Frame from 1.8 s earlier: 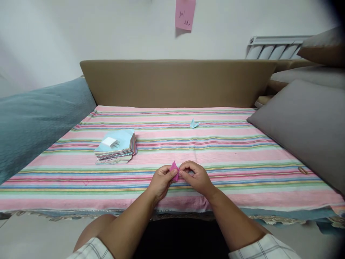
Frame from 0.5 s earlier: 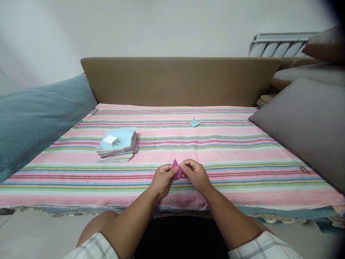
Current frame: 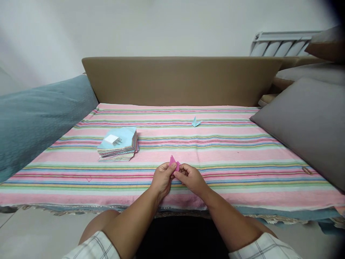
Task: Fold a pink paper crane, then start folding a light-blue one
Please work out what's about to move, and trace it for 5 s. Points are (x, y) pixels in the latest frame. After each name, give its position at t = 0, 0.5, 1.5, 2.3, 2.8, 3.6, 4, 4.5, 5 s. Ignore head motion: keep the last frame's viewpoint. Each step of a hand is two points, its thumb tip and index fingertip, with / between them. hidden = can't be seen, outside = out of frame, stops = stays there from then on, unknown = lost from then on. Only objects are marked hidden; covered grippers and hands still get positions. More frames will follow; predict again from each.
pink paper crane: (174, 165) (174, 165) (178, 161) (180, 160) (178, 162) (178, 166) stops
right hand: (175, 172)/(177, 175) (175, 171)/(175, 176) (179, 166)/(181, 172) (179, 168)/(179, 165) (180, 166)/(179, 169) (183, 166)/(182, 166) (182, 167)/(179, 165) (182, 167)/(181, 168) (182, 166)/(183, 168)

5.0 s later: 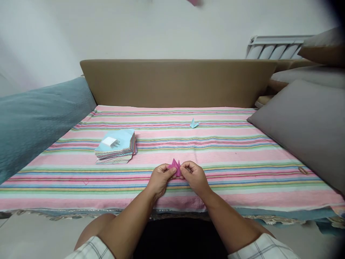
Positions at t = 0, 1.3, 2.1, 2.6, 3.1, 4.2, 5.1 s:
pink paper crane: (175, 168) (172, 164) (174, 163) (173, 162) (174, 163) (180, 167) (179, 169)
left hand: (178, 169)/(174, 170) (176, 167)/(171, 167) (178, 170)/(174, 172) (176, 167)/(171, 172) (178, 170)/(171, 174) (183, 176)/(178, 175) (174, 164)/(171, 168)
right hand: (180, 168)/(181, 169) (174, 170)/(175, 175) (177, 168)/(179, 175) (177, 170)/(177, 173) (179, 167)/(178, 166) (179, 167)/(177, 169) (178, 167)/(177, 170)

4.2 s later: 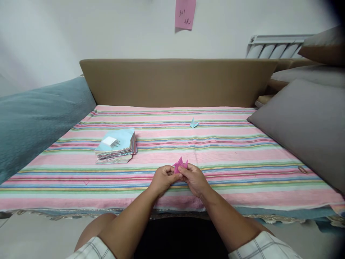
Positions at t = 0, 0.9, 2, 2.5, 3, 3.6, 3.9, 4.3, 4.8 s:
left hand: (183, 175)/(179, 175) (174, 164)/(172, 167) (179, 169)/(174, 172) (178, 167)/(174, 171) (178, 166)/(173, 169) (174, 164)/(172, 164) (176, 167)/(174, 163) (174, 165)/(175, 168) (174, 167)/(176, 171)

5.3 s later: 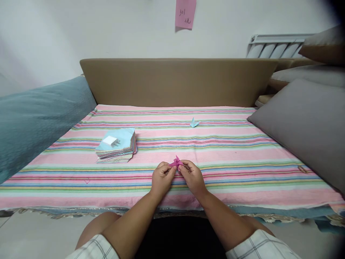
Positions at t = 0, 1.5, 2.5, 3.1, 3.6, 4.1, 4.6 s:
left hand: (176, 167)/(177, 171) (176, 165)/(175, 168) (177, 162)/(175, 171) (177, 162)/(175, 171) (174, 162)/(174, 170) stops

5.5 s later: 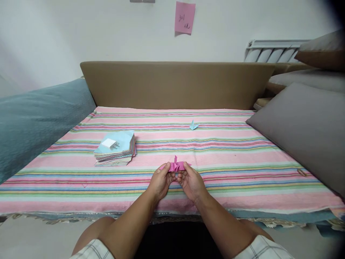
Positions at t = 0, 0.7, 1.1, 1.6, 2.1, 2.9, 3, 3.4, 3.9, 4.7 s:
left hand: (172, 163)/(173, 167) (172, 163)/(172, 167) (171, 163)/(168, 168) (170, 164)/(168, 168) (169, 166)/(167, 176) (169, 170)/(166, 180) stops
right hand: (183, 161)/(179, 166) (184, 161)/(181, 166) (185, 160)/(182, 166) (189, 159)/(187, 165) (187, 159)/(187, 165) (186, 162)/(187, 162) (187, 162)/(189, 160) (188, 161)/(190, 160) (186, 162)/(188, 161) (180, 174)/(183, 173)

